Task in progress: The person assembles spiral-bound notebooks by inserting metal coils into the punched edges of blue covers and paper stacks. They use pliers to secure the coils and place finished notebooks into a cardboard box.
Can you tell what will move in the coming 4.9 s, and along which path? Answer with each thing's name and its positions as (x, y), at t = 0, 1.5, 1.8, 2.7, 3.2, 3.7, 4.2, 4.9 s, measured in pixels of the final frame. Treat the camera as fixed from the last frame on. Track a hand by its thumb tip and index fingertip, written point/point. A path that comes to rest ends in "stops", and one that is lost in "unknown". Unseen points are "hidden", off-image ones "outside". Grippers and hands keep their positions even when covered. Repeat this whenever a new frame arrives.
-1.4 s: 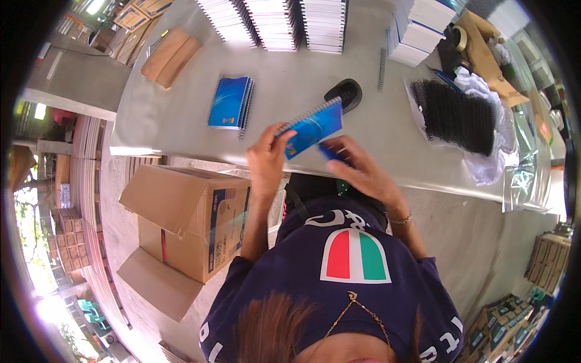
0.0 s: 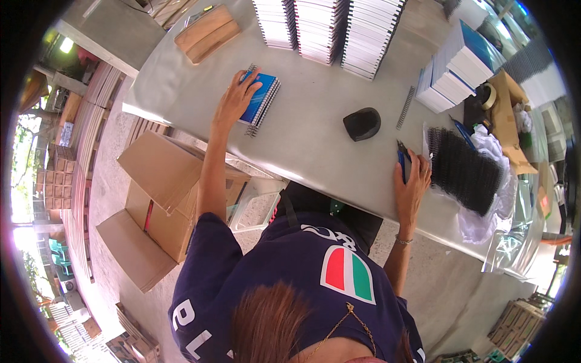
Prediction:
blue-covered notebook: (478, 45) (470, 37) (485, 33) (350, 159) (350, 165) (354, 167) (350, 162) (349, 155)
black spiral coil: hidden hidden hidden hidden hidden (481, 174) (403, 182) (395, 178)
left hand: (260, 84)/(258, 69) (340, 88)/(339, 47) (390, 104)/(402, 61) (334, 152)/(340, 142) (368, 177)/(351, 153) (371, 175)/(357, 160) (372, 176)/(360, 160) (370, 169)/(364, 155)
right hand: (400, 166)/(411, 151) (481, 57)/(486, 60) (490, 58)/(498, 50) (460, 180)/(472, 180) (463, 192)/(469, 193) (483, 199)/(486, 192) (398, 180)/(397, 173) (388, 177)/(392, 171)

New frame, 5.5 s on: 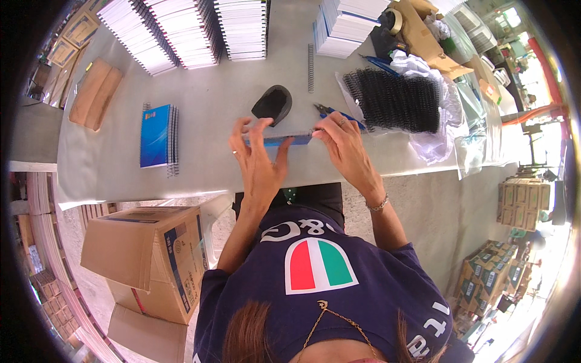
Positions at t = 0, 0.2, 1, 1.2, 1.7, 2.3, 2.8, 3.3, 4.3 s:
blue-covered notebook: (277, 140) (274, 139) (245, 145) (243, 144) (240, 144) (251, 149) (249, 151) (246, 150) (269, 141)
black spiral coil: (322, 133) (320, 131) (308, 164) (295, 163) (285, 166) (281, 159) (279, 163) (269, 163) (278, 128)
black rubber pad: (272, 105) (272, 105) (304, 126) (289, 132) (282, 140) (285, 146) (278, 131) (269, 141) (264, 109)
left hand: (283, 140)/(272, 121) (280, 142)/(263, 122) (265, 155)/(234, 134) (264, 155)/(233, 133) (262, 156)/(233, 133) (265, 161)/(239, 135) (269, 167)/(235, 123) (269, 166)/(241, 119) (249, 143)/(244, 137)
right hand: (315, 138)/(319, 129) (312, 137)/(316, 130) (318, 137)/(295, 127) (294, 161)/(288, 141) (285, 165)/(285, 145) (286, 170)/(282, 149) (277, 162)/(274, 142) (271, 175)/(265, 151) (329, 135)/(340, 111)

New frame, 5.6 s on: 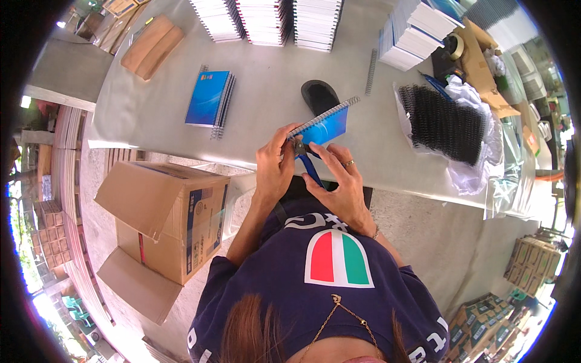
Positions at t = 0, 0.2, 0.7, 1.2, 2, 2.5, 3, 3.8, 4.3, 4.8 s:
blue-covered notebook: (321, 127) (320, 125) (283, 113) (203, 94) (206, 98) stops
blue-covered notebook: (446, 8) (446, 8) (446, 8) (446, 8) (446, 8) (461, 2) (325, 139) (309, 150) stops
black spiral coil: (323, 116) (321, 115) (274, 93) (184, 85) (192, 92) stops
black spiral coil: hidden hidden hidden hidden hidden hidden hidden hidden (450, 119) (369, 150)
blue-handled pliers: (307, 161) (308, 160) (359, 141) (380, 130) (385, 131) stops
left hand: (290, 142)/(298, 125) (289, 144)/(297, 125) (250, 125)/(247, 109) (180, 105)/(175, 107) (189, 114)/(187, 116) (183, 118)/(172, 114) (322, 142)/(332, 124) (322, 157)/(314, 143) (343, 159)/(318, 147) (335, 155)/(320, 144)
right hand: (307, 177)/(315, 145) (307, 180)/(313, 149) (352, 155)/(357, 131) (375, 138)/(386, 119) (465, 25)/(463, 20) (465, 22)/(472, 19) (341, 149)/(341, 131) (424, 138)/(431, 132) (444, 134)/(447, 128) (363, 151)/(364, 141)

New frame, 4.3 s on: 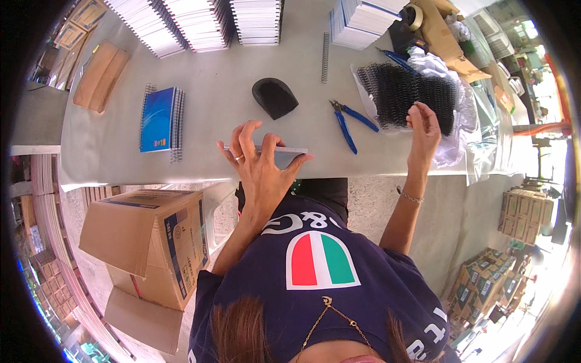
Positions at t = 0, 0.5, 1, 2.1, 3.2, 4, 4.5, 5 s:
blue-covered notebook: (272, 155) (271, 154) (267, 149) (255, 146) (253, 147) (258, 148) stops
black spiral coil: (417, 93) (333, 143) (332, 146) (318, 161) (306, 166) (292, 163) (291, 165) (288, 159)
black rubber pad: (275, 98) (275, 98) (275, 98) (275, 98) (296, 138) (301, 160) (306, 155) (290, 117)
left hand: (308, 156)/(279, 149) (300, 153)/(281, 145) (302, 153)/(283, 142) (269, 153)/(242, 132) (274, 156)/(238, 129) (279, 161)/(243, 125) (281, 164)/(238, 119) (278, 163)/(238, 116)
right hand: (413, 109)/(415, 103) (327, 145)/(327, 134) (318, 152)/(317, 142) (293, 116)/(289, 104) (299, 157)/(296, 141) (330, 192)/(308, 167) (308, 170)/(294, 144) (297, 154)/(289, 127)

